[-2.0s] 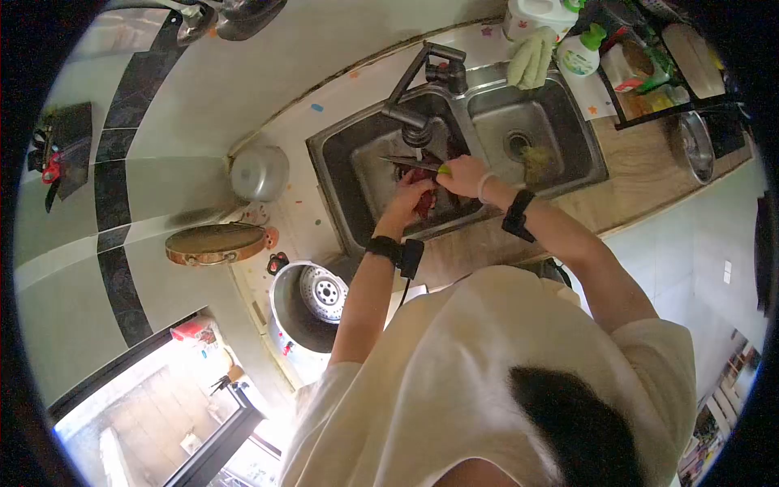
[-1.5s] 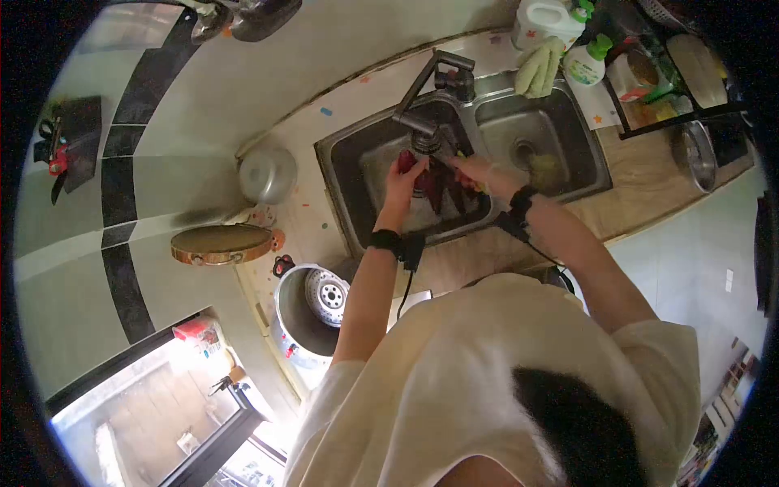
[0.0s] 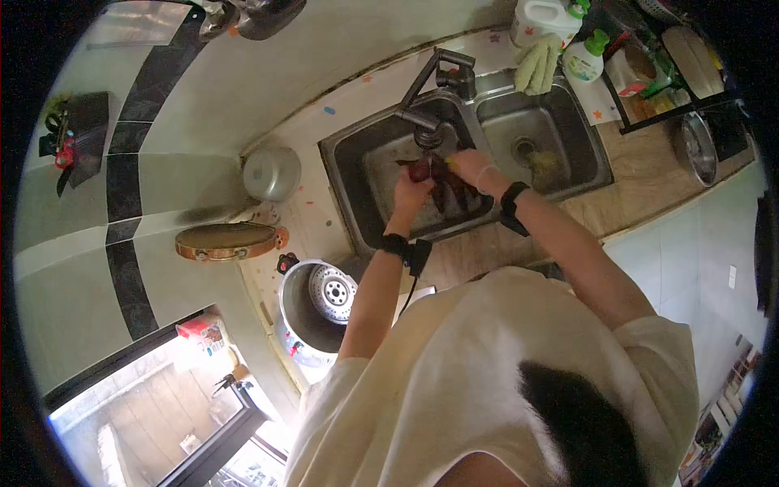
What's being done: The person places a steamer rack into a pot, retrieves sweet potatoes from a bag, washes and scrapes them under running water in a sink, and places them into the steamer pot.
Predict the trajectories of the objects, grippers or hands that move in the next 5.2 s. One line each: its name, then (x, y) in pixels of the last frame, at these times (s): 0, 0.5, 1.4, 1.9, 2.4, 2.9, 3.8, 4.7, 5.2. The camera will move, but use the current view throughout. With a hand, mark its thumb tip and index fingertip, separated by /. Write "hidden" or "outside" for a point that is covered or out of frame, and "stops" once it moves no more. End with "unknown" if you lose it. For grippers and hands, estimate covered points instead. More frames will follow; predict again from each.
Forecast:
knife with yellow-green handle: (443, 162) (436, 164) (446, 128) (449, 127) (453, 125) (464, 125) (501, 202) (507, 208) (507, 208)
purple-red sweet potato: (417, 173) (404, 159) (431, 165) (429, 163) (441, 162) (448, 164) (425, 156) (425, 158) (433, 162)
left hand: (431, 181)/(419, 173) (422, 155)/(409, 147) (417, 154)/(428, 153) (430, 158)/(431, 166) (433, 137)/(444, 142) (447, 144)/(451, 137) (421, 139)/(418, 139) (426, 159)/(423, 144) (438, 175)/(432, 177)
right hand: (450, 169)/(454, 162) (418, 153)/(420, 160) (437, 142)/(444, 147) (419, 151)/(430, 143) (440, 140)/(440, 136) (452, 135)/(446, 135) (520, 207)/(509, 195) (438, 163)/(443, 164) (435, 167)/(427, 155)

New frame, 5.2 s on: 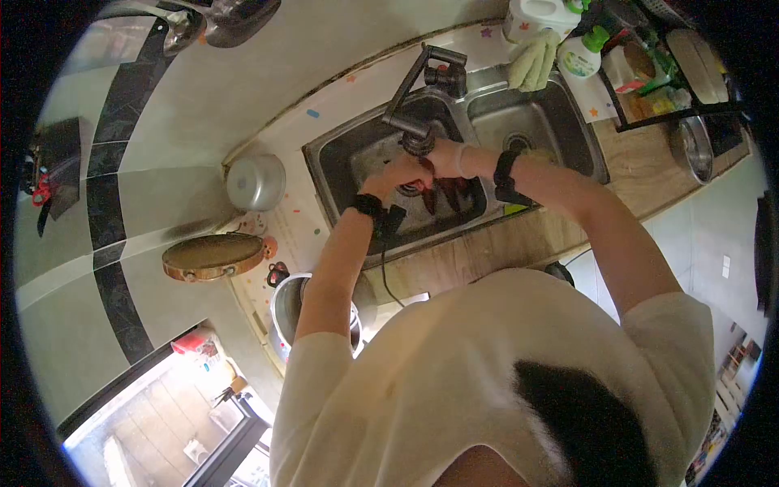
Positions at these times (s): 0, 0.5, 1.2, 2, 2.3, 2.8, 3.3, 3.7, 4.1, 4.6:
knife with yellow-green handle: (502, 212) (502, 212) (502, 212) (502, 212) (502, 216) (439, 167) (411, 173) (410, 161) (411, 163) (414, 172)
purple-red sweet potato: (424, 167) (422, 164) (431, 167) (422, 162) (423, 160) (394, 180) (297, 297) (330, 310) stops
left hand: (429, 181)/(422, 184) (415, 173)/(407, 170) (441, 163)/(435, 172) (414, 151)/(428, 156) (415, 146)/(429, 154) (400, 197)/(385, 201) (297, 304)/(298, 305) (321, 309)/(310, 318) (353, 225)/(340, 219) (404, 192)/(397, 187)
right hand: (426, 172)/(417, 159) (438, 174)/(444, 172) (444, 162)/(433, 146) (471, 179)/(466, 168) (520, 211)/(516, 198) (458, 167)/(454, 168) (408, 151)/(415, 163) (422, 171)/(430, 177) (419, 179)/(428, 183) (424, 187)/(437, 186)

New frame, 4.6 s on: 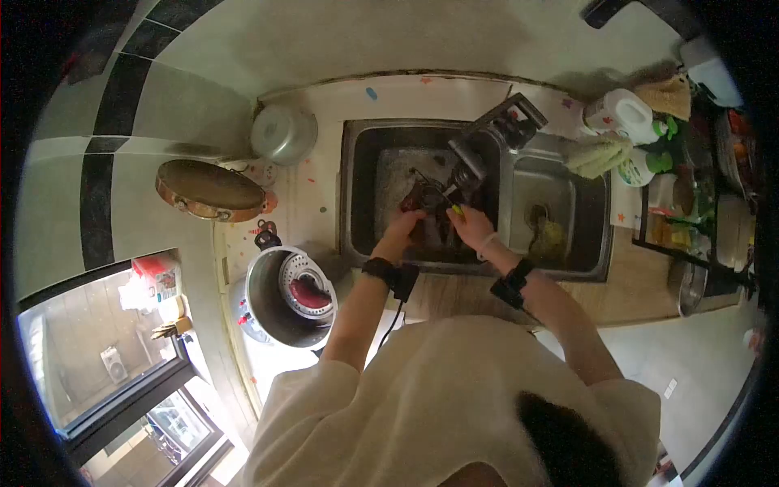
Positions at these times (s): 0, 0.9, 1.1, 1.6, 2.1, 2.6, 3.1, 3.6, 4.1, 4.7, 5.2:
knife with yellow-green handle: (449, 202) (450, 220) (438, 225) (447, 216) (453, 216) (433, 228) (482, 221) (448, 219) (491, 245) (512, 261) (505, 271)
purple-red sweet potato: (413, 202) (402, 217) (412, 215) (415, 217) (416, 211) (424, 208) (425, 205) (434, 206) (424, 197) (450, 185) (451, 182)
left hand: (425, 212)/(418, 202) (397, 203)/(400, 201) (421, 218)/(419, 210) (422, 219)/(419, 210) (427, 222)/(420, 204) (431, 222)/(424, 204) (430, 216)/(422, 196) (444, 221)/(440, 204) (436, 208)/(420, 185) (468, 182)/(458, 175) (447, 175)/(446, 159)
right hand: (447, 216)/(458, 220) (452, 221)/(463, 219) (444, 227)/(453, 221) (454, 217)/(459, 210) (456, 218)/(463, 207) (450, 226)/(457, 218) (494, 229)/(499, 224) (463, 218)/(468, 214) (500, 245)/(508, 240) (513, 266)/(519, 255) (453, 201)/(457, 203)

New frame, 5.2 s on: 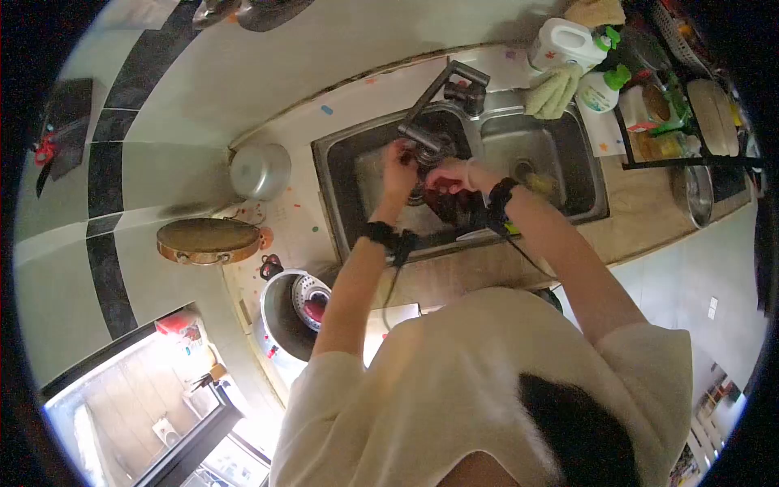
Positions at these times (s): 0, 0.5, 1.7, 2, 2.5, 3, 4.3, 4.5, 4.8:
purple-red sweet potato: (420, 166) (419, 176) (426, 176) (445, 178) (427, 189) (442, 179) (422, 180) (418, 183) (414, 181)
left hand: (416, 161)/(409, 147) (407, 185)/(404, 178) (428, 193)/(416, 194) (437, 175)/(440, 158) (439, 187)/(432, 197) (440, 194)/(439, 175) (410, 191)/(404, 187) (402, 184)/(401, 172) (412, 199)/(403, 196)
right hand: (427, 182)/(432, 184) (433, 187)/(434, 184) (435, 179)/(434, 168) (452, 191)/(457, 194) (442, 189)/(445, 178) (453, 183)/(460, 184) (429, 189)/(432, 187) (425, 190)/(436, 188) (418, 179)/(417, 170)

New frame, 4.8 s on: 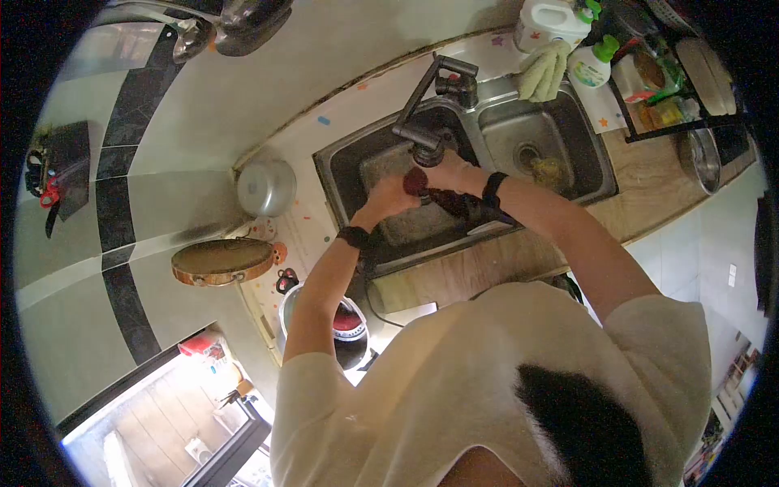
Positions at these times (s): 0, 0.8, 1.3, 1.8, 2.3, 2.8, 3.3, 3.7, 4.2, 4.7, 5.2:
purple-red sweet potato: (417, 180) (453, 183) (439, 179) (444, 174) (452, 185) (456, 182) (457, 185) (449, 182) (468, 154) (461, 155) (440, 166)
left hand: (417, 199)/(408, 197) (445, 196)/(436, 189) (442, 199)/(424, 199) (443, 168)/(433, 168) (446, 184)/(447, 179) (456, 187)/(451, 181) (463, 193)/(454, 179) (455, 190)/(454, 178) (436, 149)/(437, 146) (457, 151)/(458, 145) unknown
right hand: (422, 178)/(420, 169) (456, 201)/(459, 197) (442, 182)/(447, 172) (447, 177)/(453, 167) (458, 184)/(462, 174) (467, 187)/(465, 176) (469, 185)/(470, 174) (460, 182)/(459, 172) (480, 176)/(485, 153) (458, 168)/(470, 152) (437, 181)/(447, 152)

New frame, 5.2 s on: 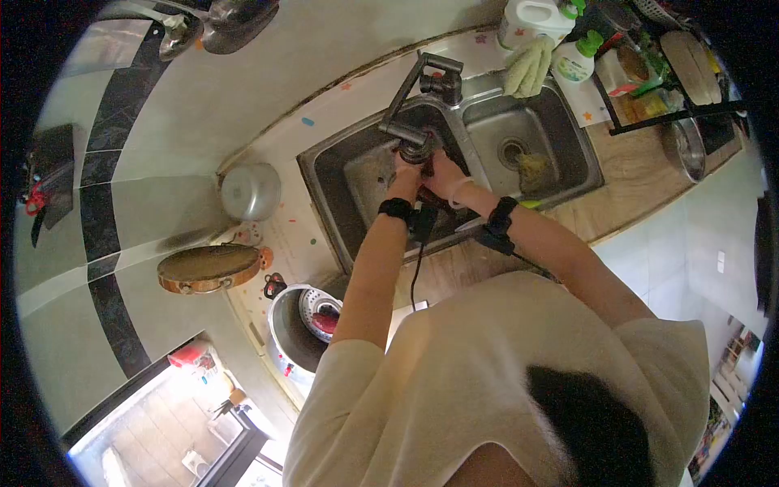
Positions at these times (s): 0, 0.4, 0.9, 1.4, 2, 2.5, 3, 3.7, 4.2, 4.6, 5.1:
knife with yellow-green handle: (506, 211) (506, 211) (506, 211) (506, 211) (506, 211) (506, 211) (503, 231) (489, 244) (327, 290) (368, 191) (394, 138)
purple-red sweet potato: (426, 163) (436, 158) (425, 164) (417, 171) (410, 174) (428, 147) (403, 197) (383, 239) (329, 308) stops
right hand: (423, 178)/(433, 149) (429, 164)/(442, 156) (427, 173)/(431, 151) (414, 154)/(419, 150) (407, 166)/(414, 169) (428, 134)/(430, 130) (513, 220)/(507, 206) (515, 206)/(513, 200) (397, 165)/(403, 177) (421, 161)/(424, 168) (442, 170)/(450, 178)

